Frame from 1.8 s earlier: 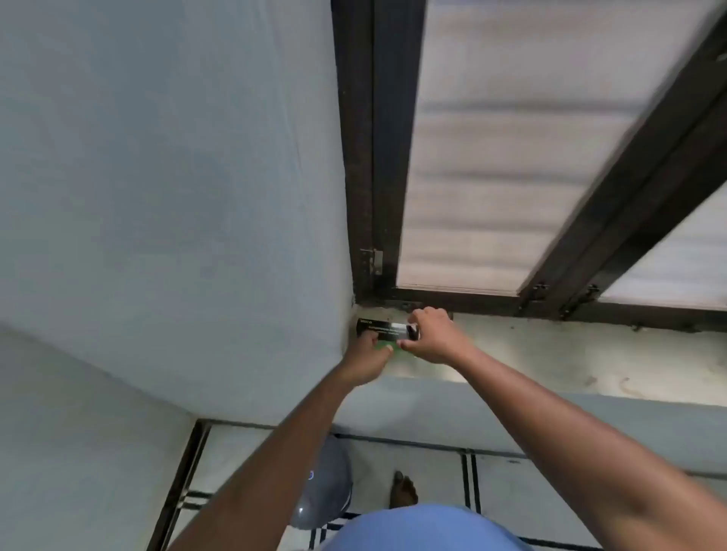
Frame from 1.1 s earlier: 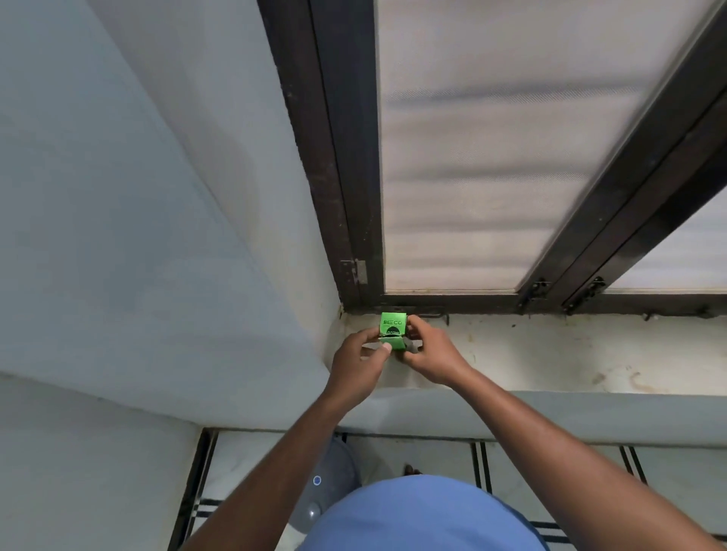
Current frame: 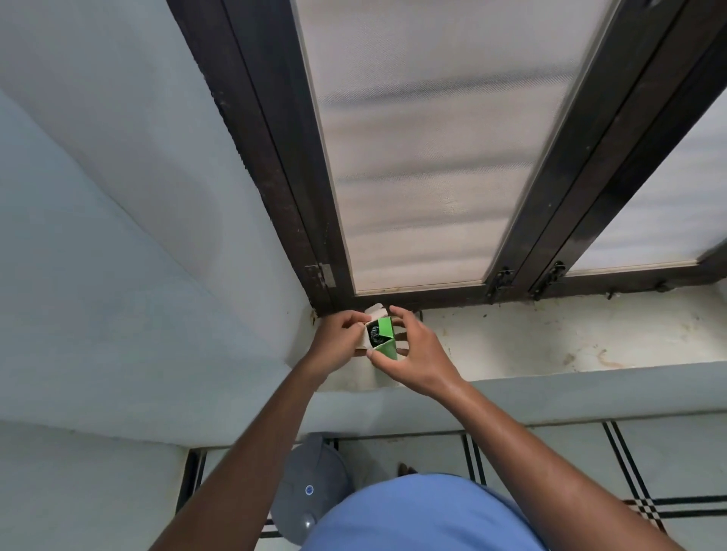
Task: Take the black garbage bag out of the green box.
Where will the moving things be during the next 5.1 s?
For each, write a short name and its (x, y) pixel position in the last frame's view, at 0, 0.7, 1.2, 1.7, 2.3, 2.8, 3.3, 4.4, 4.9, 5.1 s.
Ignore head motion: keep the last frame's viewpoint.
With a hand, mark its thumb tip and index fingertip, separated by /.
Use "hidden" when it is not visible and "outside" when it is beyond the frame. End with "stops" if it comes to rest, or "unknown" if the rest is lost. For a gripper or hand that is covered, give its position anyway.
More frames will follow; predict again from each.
green cardboard box: (382, 335) (377, 339) (389, 338) (395, 325) (378, 351) stops
roll of black garbage bags: (377, 334) (379, 334) (381, 332) (355, 295) (387, 320) (353, 325) (343, 336) (344, 351) (329, 348) (320, 346)
black garbage bag: hidden hidden hidden hidden hidden (381, 323) (388, 329) (408, 345) (402, 341) (401, 338)
left hand: (357, 323)/(371, 320) (363, 332)/(369, 331) (388, 337)/(380, 322) (358, 295)/(350, 294) (359, 277)/(371, 313) (359, 299)/(367, 309) (359, 318)/(355, 313) (360, 334)/(367, 327) (347, 331)/(356, 324) (336, 326)/(346, 320)
right hand: (370, 350)/(390, 305) (380, 343)/(386, 320) (379, 351)/(383, 316) (386, 346)/(399, 315) (372, 333)/(371, 322) (397, 302)/(368, 314) (410, 309)/(437, 313) (388, 298)/(395, 290) (358, 319)/(394, 323) (377, 319)/(411, 311)

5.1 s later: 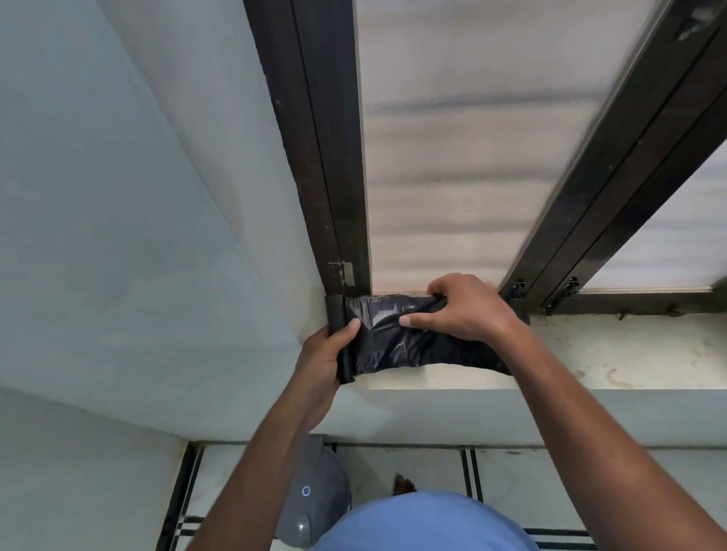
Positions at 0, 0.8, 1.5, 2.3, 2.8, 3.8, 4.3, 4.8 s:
roll of black garbage bags: (340, 339) (356, 328) (356, 327) (359, 341) (358, 343) (357, 329) (375, 346) (398, 340)
black garbage bag: (418, 336) (415, 313) (439, 312) (438, 339) (435, 351) (455, 354) (460, 342) (465, 326)
left hand: (357, 320)/(365, 316) (361, 308)/(373, 306) (374, 310)/(381, 306) (366, 325)/(374, 326) (364, 332)/(369, 324) (360, 319)/(366, 316) (379, 333)/(385, 334) (401, 337)/(396, 333)
right hand: (397, 316)/(428, 312) (401, 303)/(425, 310) (392, 308)/(402, 315) (397, 324)/(413, 325) (389, 324)/(405, 331) (389, 324)/(413, 331) (450, 333)/(448, 314) (408, 350)/(479, 294)

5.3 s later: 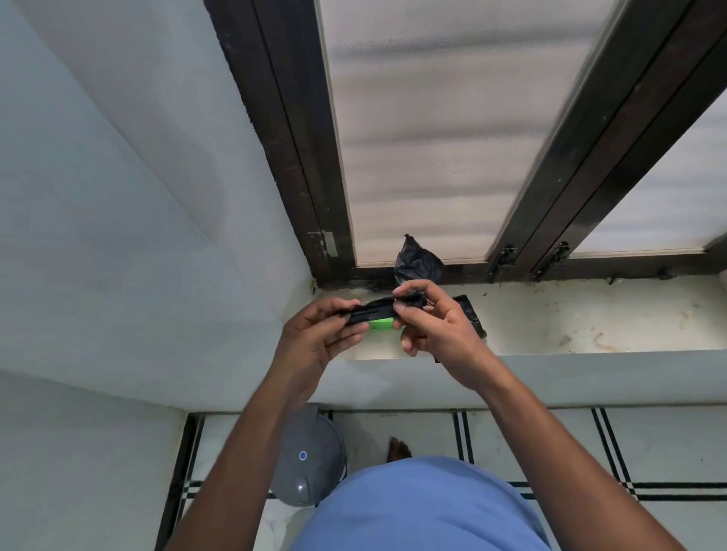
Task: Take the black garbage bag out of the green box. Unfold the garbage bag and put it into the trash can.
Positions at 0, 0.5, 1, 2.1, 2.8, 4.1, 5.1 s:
green cardboard box: (382, 324) (382, 324) (365, 317) (357, 316) (362, 307) (361, 310) (350, 304)
roll of black garbage bags: (377, 309) (368, 319) (338, 339) (348, 304) hidden hidden hidden
black garbage bag: (432, 284) (432, 284) (432, 284) (432, 284) (432, 284) (432, 284) (407, 305)
left hand: (345, 321)/(352, 310) (341, 332)/(334, 316) (330, 341)/(325, 375) (327, 306)/(330, 288) (346, 299)/(343, 297) (369, 319)/(345, 301) (341, 299)/(319, 288)
right hand: (397, 309)/(396, 298) (394, 309)/(387, 306) (365, 307)/(372, 288) (352, 321)/(358, 277) (358, 311)/(368, 288) (363, 304)/(369, 288) (401, 320)/(407, 319)

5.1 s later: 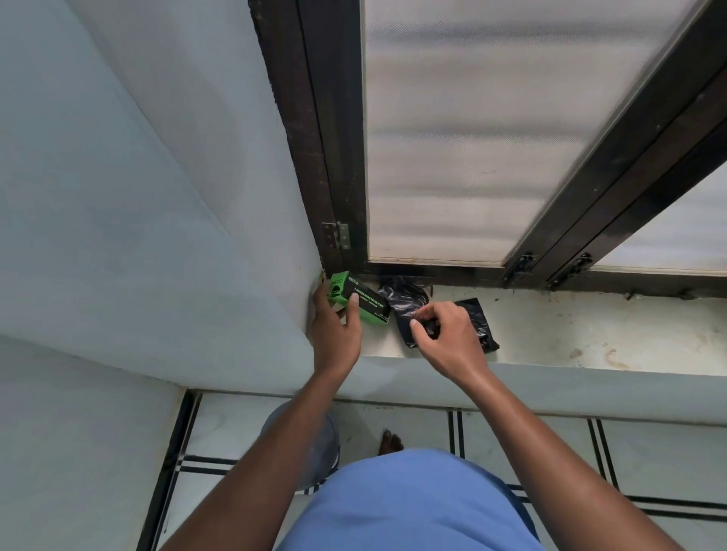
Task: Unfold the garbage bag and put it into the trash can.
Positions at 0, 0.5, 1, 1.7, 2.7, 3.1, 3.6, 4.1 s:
black garbage bag: (432, 316) (443, 328) (402, 345) outside outside outside outside outside
left hand: (352, 294)/(330, 281) (372, 327)/(361, 339) (387, 349)/(393, 363) (228, 510)/(239, 527) outside outside outside outside
right hand: (411, 321)/(418, 320) (430, 346)/(431, 337) (431, 317)/(434, 343) (255, 542)/outside outside outside outside outside

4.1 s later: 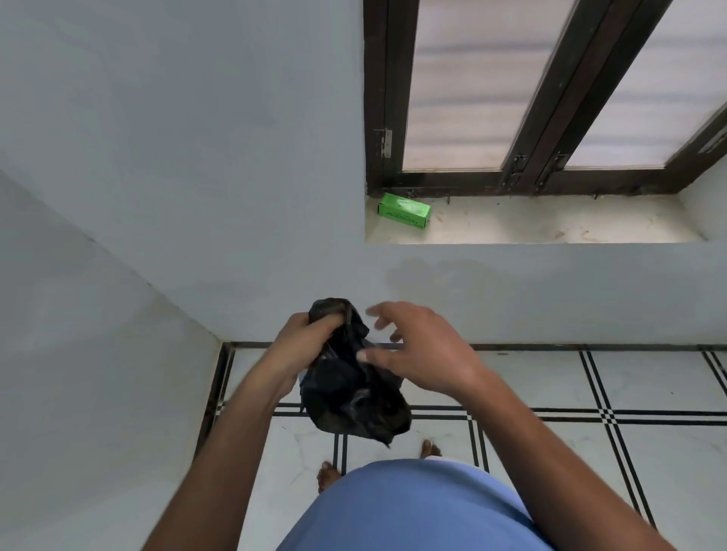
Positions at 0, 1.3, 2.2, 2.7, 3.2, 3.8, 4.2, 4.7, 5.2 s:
black garbage bag: (350, 381) (358, 333) (365, 327) (357, 308) (367, 345) (369, 317) (365, 316) (366, 320) (364, 351)
left hand: (346, 318)/(355, 331) (284, 268)/(310, 283) (348, 347)/(326, 318) (303, 312)/(320, 298) (310, 333)/(313, 319) (302, 314)/(314, 321) (299, 292)/(311, 302) (291, 289)/(308, 300) (315, 362)/(293, 364)
right hand: (355, 357)/(362, 311) (422, 340)/(410, 329) (397, 257)/(378, 273) (382, 337)/(422, 263) (416, 277)/(407, 283) (446, 265)/(425, 286) (461, 258)/(421, 276) (454, 286)/(425, 287) (427, 347)/(439, 334)

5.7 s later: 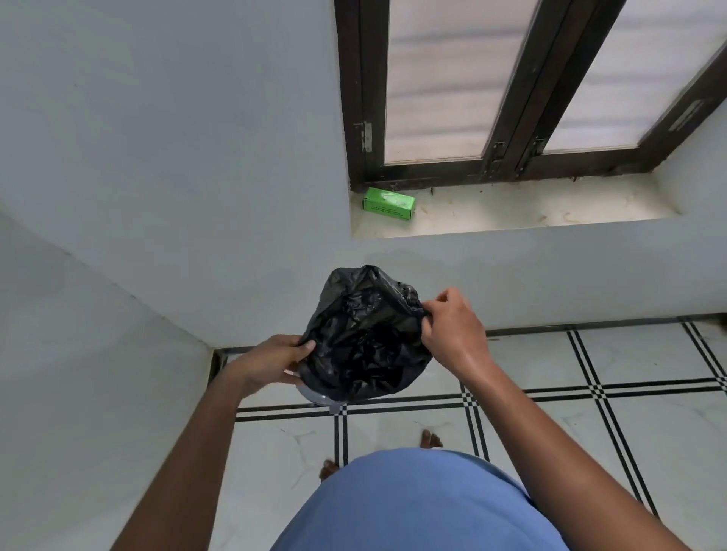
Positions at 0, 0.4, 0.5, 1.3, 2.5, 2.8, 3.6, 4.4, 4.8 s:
black garbage bag: (363, 335) (350, 340) (350, 344) (365, 397) (349, 391) (333, 370) (383, 360) (384, 363) (348, 375)
left hand: (315, 345)/(322, 355) (278, 360)/(253, 361) (307, 344)/(281, 359) (289, 398)/(278, 403) (268, 340)/(274, 345) (320, 347)/(327, 343) (284, 360)/(285, 365) (320, 345)/(331, 345) (319, 387)/(316, 381)
right hand: (429, 314)/(427, 319) (464, 320)/(458, 321) (451, 325)/(446, 331) (434, 391)/(443, 393) (431, 355)/(432, 367) (348, 384)/(373, 323) (464, 298)/(461, 299) (445, 317)/(450, 340) (378, 338)/(372, 347)

